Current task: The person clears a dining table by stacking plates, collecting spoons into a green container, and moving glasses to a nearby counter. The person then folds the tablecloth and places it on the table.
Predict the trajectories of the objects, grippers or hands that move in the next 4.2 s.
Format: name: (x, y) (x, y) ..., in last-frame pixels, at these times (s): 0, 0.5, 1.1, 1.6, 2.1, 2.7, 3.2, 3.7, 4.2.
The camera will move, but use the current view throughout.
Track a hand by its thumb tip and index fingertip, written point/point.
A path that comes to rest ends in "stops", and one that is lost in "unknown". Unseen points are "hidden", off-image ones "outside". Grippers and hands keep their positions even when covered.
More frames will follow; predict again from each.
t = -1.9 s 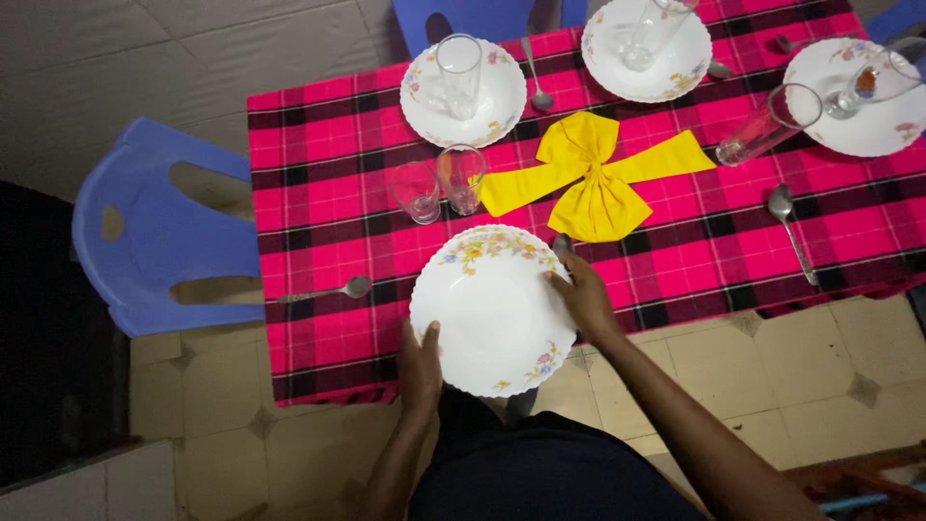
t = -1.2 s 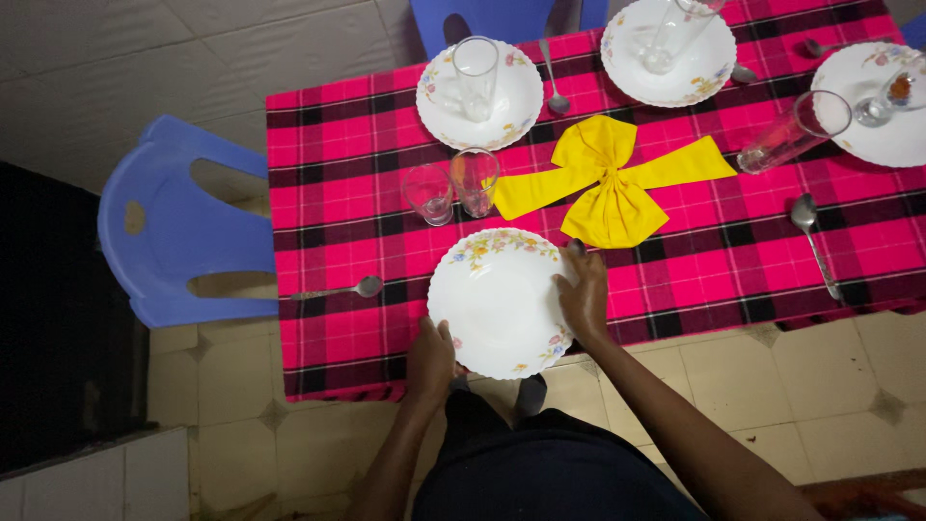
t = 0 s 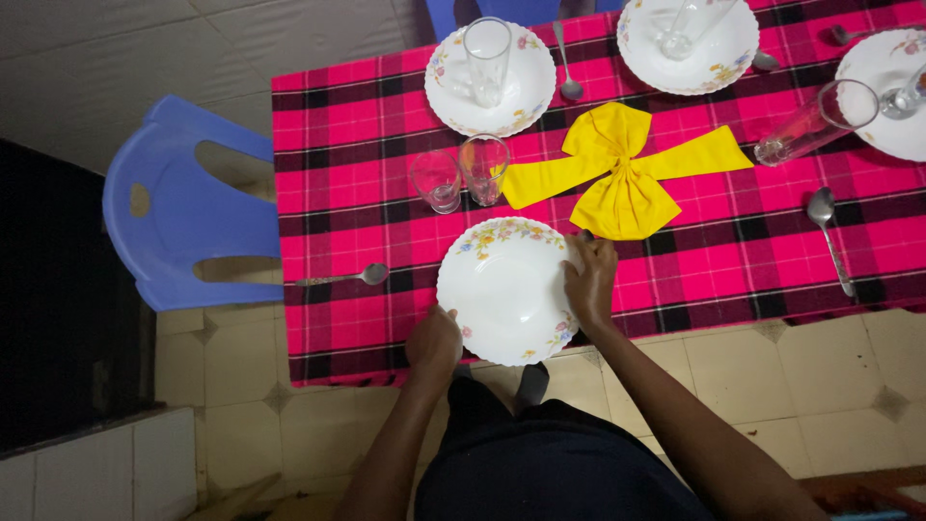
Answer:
white floral plate: (509, 291) (491, 284) stops
yellow cloth bow: (624, 166) (624, 166) (624, 166) (624, 166) (608, 163) (644, 183) (653, 192) (669, 195) (691, 191)
left hand: (452, 309)/(440, 320) (459, 312)/(432, 325) (512, 273)/(493, 286) (584, 203)/(574, 205) (593, 177)/(577, 169) (628, 194)/(603, 192) (616, 215)/(635, 210) (625, 208)/(611, 205) (647, 204)/(643, 187)
right hand: (563, 266)/(570, 238) (580, 261)/(593, 241) (643, 253)/(651, 239) (664, 222)/(662, 216) (689, 209)/(679, 206) (623, 200)/(617, 194) (651, 186)/(639, 176) (652, 194)/(653, 184) (653, 190)/(650, 179)

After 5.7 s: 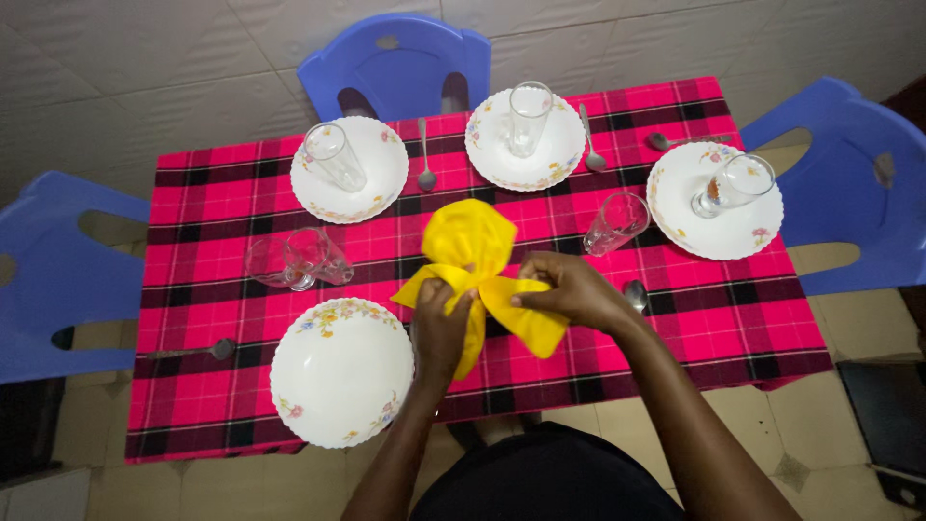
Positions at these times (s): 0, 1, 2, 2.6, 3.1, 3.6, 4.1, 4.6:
yellow cloth bow: (473, 285) (490, 288) (502, 293) (463, 304) (458, 315) (426, 320) outside outside
left hand: (471, 296)/(461, 289) (478, 292)/(486, 275) (480, 307)/(475, 274) (449, 308)/(438, 285) (447, 316)/(453, 296) (409, 340)/(416, 327) outside outside
right hand: (515, 302)/(525, 293) (498, 277)/(501, 266) (503, 286)/(513, 270) (483, 285)/(462, 286) (467, 283)/(494, 257) (424, 332)/(422, 324) outside outside

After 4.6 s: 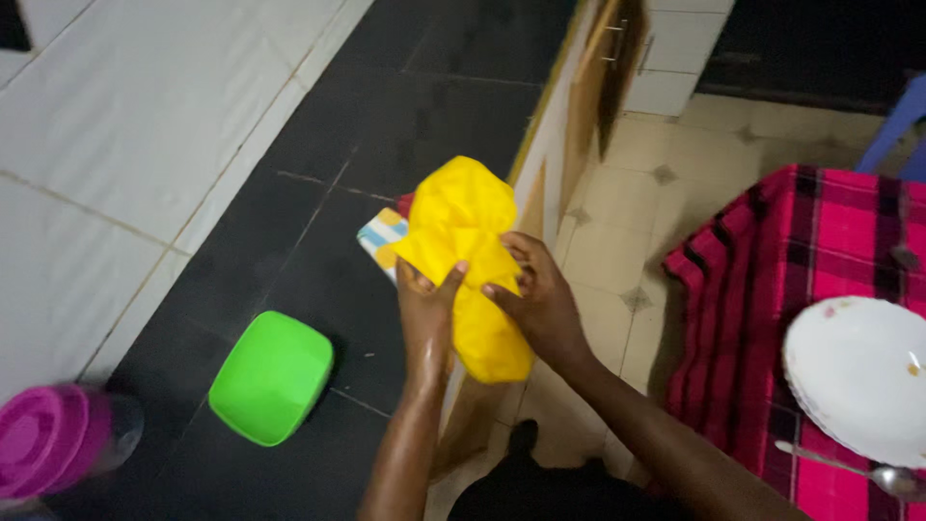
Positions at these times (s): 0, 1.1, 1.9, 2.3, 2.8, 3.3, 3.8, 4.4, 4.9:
yellow cloth bow: (466, 263) (415, 246) (415, 246) hidden hidden hidden hidden hidden hidden
green square container: (271, 378) (294, 346) (718, 290) outside outside outside stops
metal spoon: (854, 469) (854, 469) (854, 469) (854, 469) (842, 445) (829, 420) outside outside (877, 506)
left hand: (462, 264)/(428, 236) (263, 335)/(247, 326) (684, 254)/(672, 217) outside outside outside outside outside (895, 486)/(878, 486)
right hand: (484, 285)/(502, 235) (334, 327)/(342, 307) (808, 298)/(771, 278) outside outside outside outside outside outside

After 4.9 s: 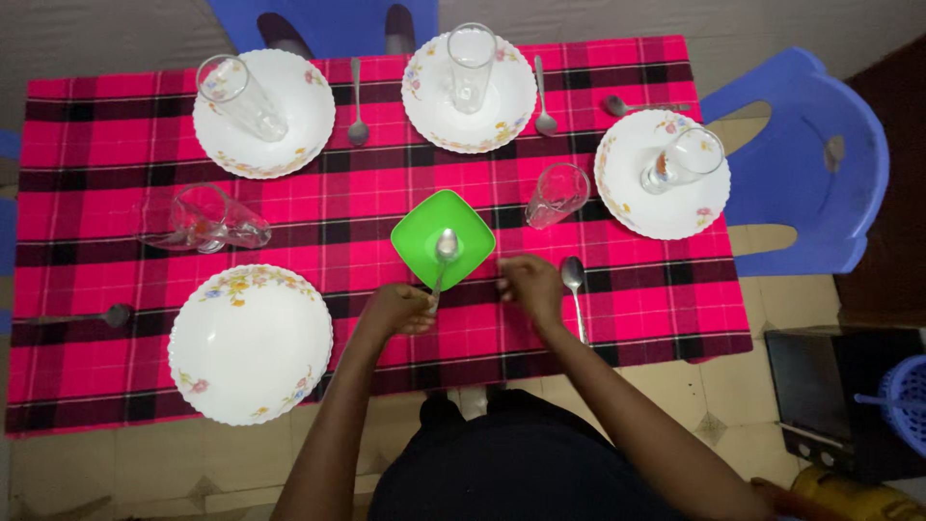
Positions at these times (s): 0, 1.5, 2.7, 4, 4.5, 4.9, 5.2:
metal spoon: (645, 107) (645, 107) (645, 107) (660, 111) (671, 86) (694, 43) (513, 180)
left hand: (429, 300)/(432, 305) (427, 291)/(431, 304) (465, 254)/(453, 288) (662, 227)/(657, 236) (659, 233)/(653, 237) (645, 199)/(634, 186) (503, 256)/(501, 248)
right hand: (506, 264)/(501, 266) (477, 239)/(477, 237) (548, 224)/(541, 216) (698, 115)/(698, 113) (709, 92)/(705, 93) (685, 110)/(671, 114) (509, 233)/(507, 237)

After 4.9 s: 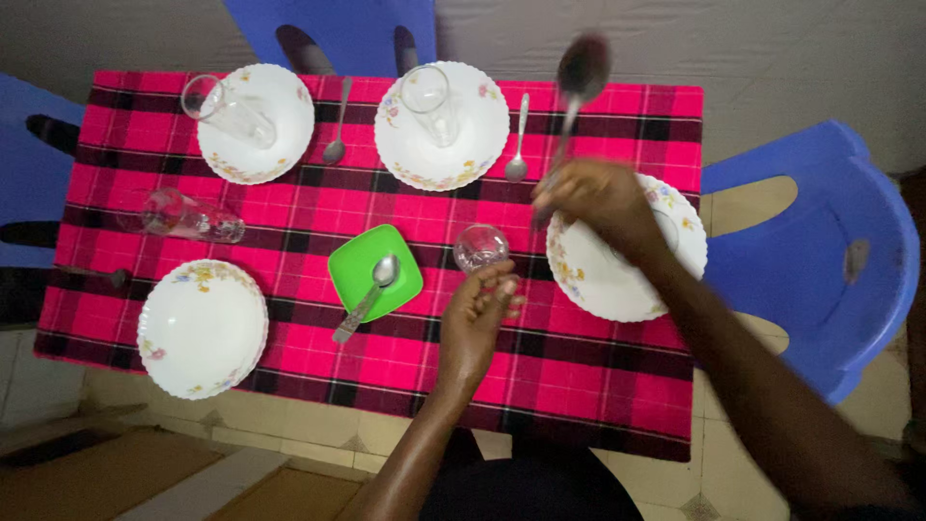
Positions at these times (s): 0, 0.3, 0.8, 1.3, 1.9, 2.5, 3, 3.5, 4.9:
metal spoon: (567, 127) (382, 241) (349, 298) (349, 308) hidden hidden hidden hidden hidden
metal spoon: (519, 137) (519, 137) (519, 137) (519, 137) (519, 137) (519, 137) (517, 166) (469, 172) hidden
left hand: (508, 284)/(509, 266) (359, 317)/(369, 306) (312, 330)/(315, 343) (317, 326)/(318, 344) (323, 272)/(330, 302) (381, 270)/(380, 301) (386, 269)/(380, 297) (383, 305)/(392, 295) (302, 279)/(308, 301)
right hand: (553, 198)/(543, 199) (364, 296)/(370, 297) (335, 310)/(336, 332) (378, 303)/(373, 320) (532, 161)/(520, 187) (545, 139)/(541, 131) (541, 154)/(537, 144) (471, 186)/(474, 183) (410, 277)/(403, 287)

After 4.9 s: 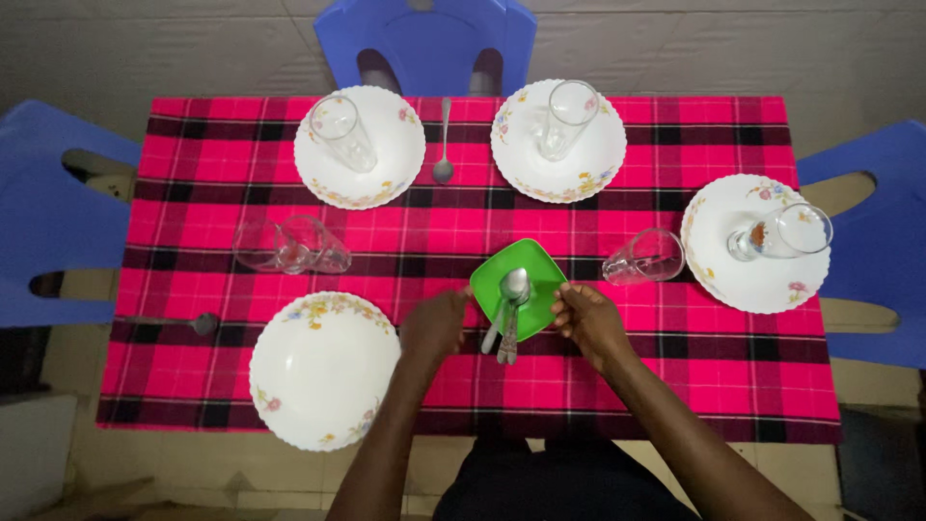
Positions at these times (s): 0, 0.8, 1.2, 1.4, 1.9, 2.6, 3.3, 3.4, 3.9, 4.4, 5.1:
metal spoon: (444, 142) (444, 142) (465, 179) (486, 243) (495, 334) (514, 329) hidden hidden hidden hidden hidden
metal spoon: (169, 321) (169, 321) (169, 321) (169, 321) (169, 321) (169, 321) (169, 321) (169, 321) (169, 321) (169, 321) (214, 348)
left hand: (462, 296)/(462, 318) (436, 195)/(443, 200) (439, 230)/(446, 236) (436, 253)/(439, 263) (453, 279)/(458, 279) (486, 344)/(486, 357) (461, 370)/(459, 373) (445, 378)/(446, 383) (255, 416)/(262, 412) (150, 362)/(147, 340) (170, 355)/(174, 342)
right hand: (568, 286)/(560, 297) (570, 245)/(560, 255) (547, 232)/(548, 230) (545, 219)/(550, 211) (517, 361)/(524, 376) (513, 348)/(507, 361) (546, 343)/(532, 360) (519, 348)/(505, 367) (302, 371)/(296, 392) (248, 364)/(237, 382) (263, 366)/(253, 382)

